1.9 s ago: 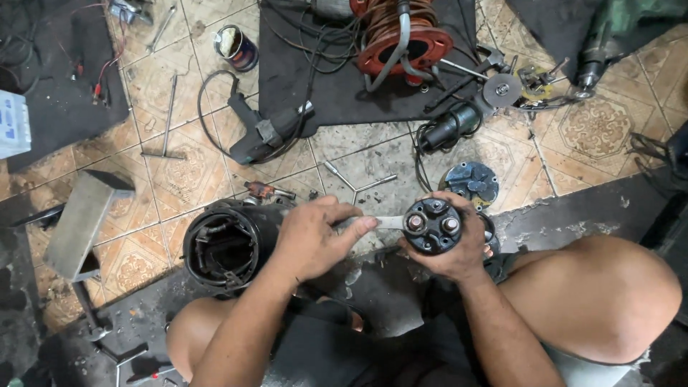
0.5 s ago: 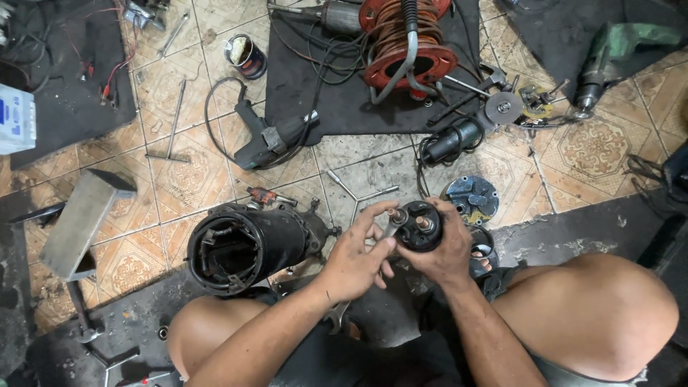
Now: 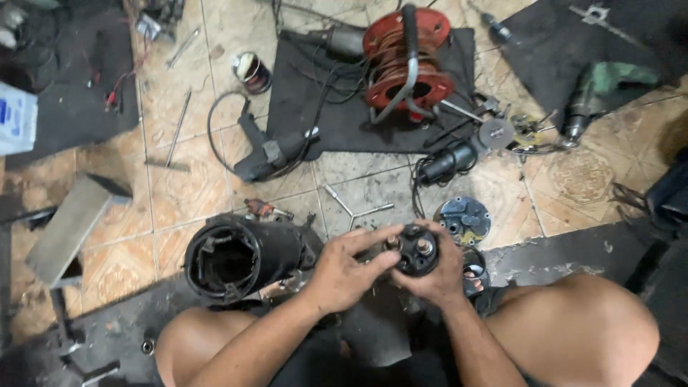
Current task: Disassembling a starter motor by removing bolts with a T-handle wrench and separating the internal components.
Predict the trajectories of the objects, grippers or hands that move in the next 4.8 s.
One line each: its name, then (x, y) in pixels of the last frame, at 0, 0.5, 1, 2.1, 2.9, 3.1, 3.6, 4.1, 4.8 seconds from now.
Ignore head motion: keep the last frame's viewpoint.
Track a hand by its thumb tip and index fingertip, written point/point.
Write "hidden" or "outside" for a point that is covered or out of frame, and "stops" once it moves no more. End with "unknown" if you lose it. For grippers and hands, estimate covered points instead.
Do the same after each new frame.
black starter solenoid with copper studs: (415, 250) (408, 235) (407, 249) (384, 267) (399, 246) (392, 249) (398, 240) stops
silver combination wrench: (356, 259) (359, 248) (339, 252) (344, 268) (340, 260) (336, 263) (324, 272) (348, 252) (327, 218)
left hand: (398, 259)/(399, 231) (384, 241)/(385, 216) (363, 244)/(377, 227) (384, 296)/(381, 244) (355, 219)/(358, 214) (358, 227)/(363, 202) (369, 240)/(372, 214) (372, 251)/(371, 238) (329, 206)/(337, 209)
right hand: (388, 270)/(419, 230) (383, 250)/(417, 216) (383, 271)/(408, 223) (380, 298)/(395, 245) (376, 266)/(397, 236) (388, 263)/(390, 232) (374, 263)/(397, 221) (377, 263)/(402, 220) (373, 256)/(399, 215)

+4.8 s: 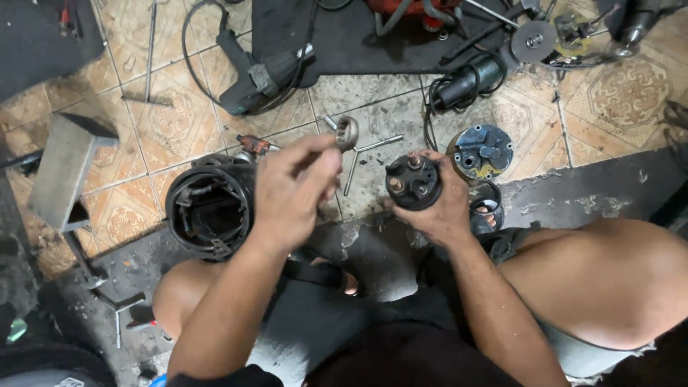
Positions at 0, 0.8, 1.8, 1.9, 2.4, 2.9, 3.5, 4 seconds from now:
black starter solenoid with copper studs: (414, 183) (399, 183) (392, 187) (391, 186) (395, 197) (395, 202) (395, 207) (402, 205)
silver combination wrench: (333, 167) (362, 200) (358, 203) (354, 205) (347, 201) (347, 204) (349, 205) (356, 209)
left hand: (335, 153)/(345, 155) (382, 213)/(379, 196) (380, 210)/(382, 190) (378, 214)/(378, 197) (377, 215)/(377, 208) (379, 230)/(382, 209) (377, 231)/(384, 208) (379, 228)/(387, 199)
right hand: (385, 205)/(418, 159) (403, 202)/(405, 162) (395, 212)/(397, 169) (394, 212)/(396, 169) (395, 221)/(395, 178) (393, 225)/(395, 190) (409, 223)/(395, 191) (408, 229)/(401, 186)

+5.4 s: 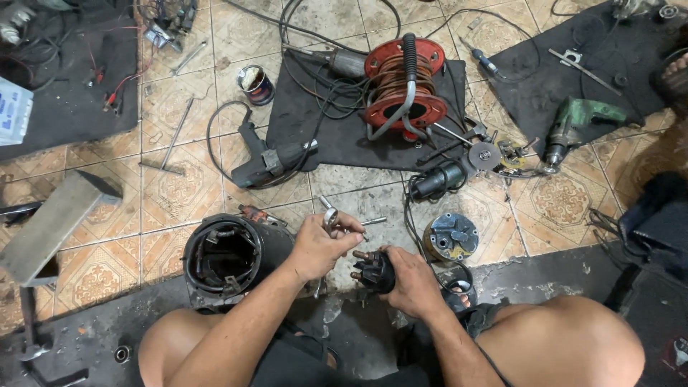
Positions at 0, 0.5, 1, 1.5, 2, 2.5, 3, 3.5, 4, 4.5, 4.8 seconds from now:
black starter solenoid with copper studs: (377, 272) (381, 271) (380, 269) (399, 256) (401, 263) (398, 270) (388, 268) (384, 265) (381, 266) (399, 249) (406, 247)
silver combination wrench: (326, 249) (327, 247) (343, 262) (342, 250) (345, 270) (339, 276) (331, 281) (333, 268) (329, 271) (327, 256) (336, 260)
left hand: (359, 238)/(361, 230) (332, 218)/(334, 214) (338, 229)/(341, 231) (352, 219)/(352, 217) (366, 260)/(374, 246) (373, 263)/(370, 264) (372, 262)/(365, 264) (373, 257)/(361, 258) (371, 253)/(359, 258) (349, 220)/(346, 226) (350, 228)/(349, 229)
right hand: (379, 300)/(382, 253) (379, 299)/(386, 252) (379, 297)/(387, 254) (377, 275)/(402, 233) (380, 274)/(402, 238) (381, 274)/(398, 243) (381, 271)/(383, 246) (387, 269)/(380, 241) (387, 273)/(378, 242) (403, 260)/(403, 228) (396, 258)/(411, 232)

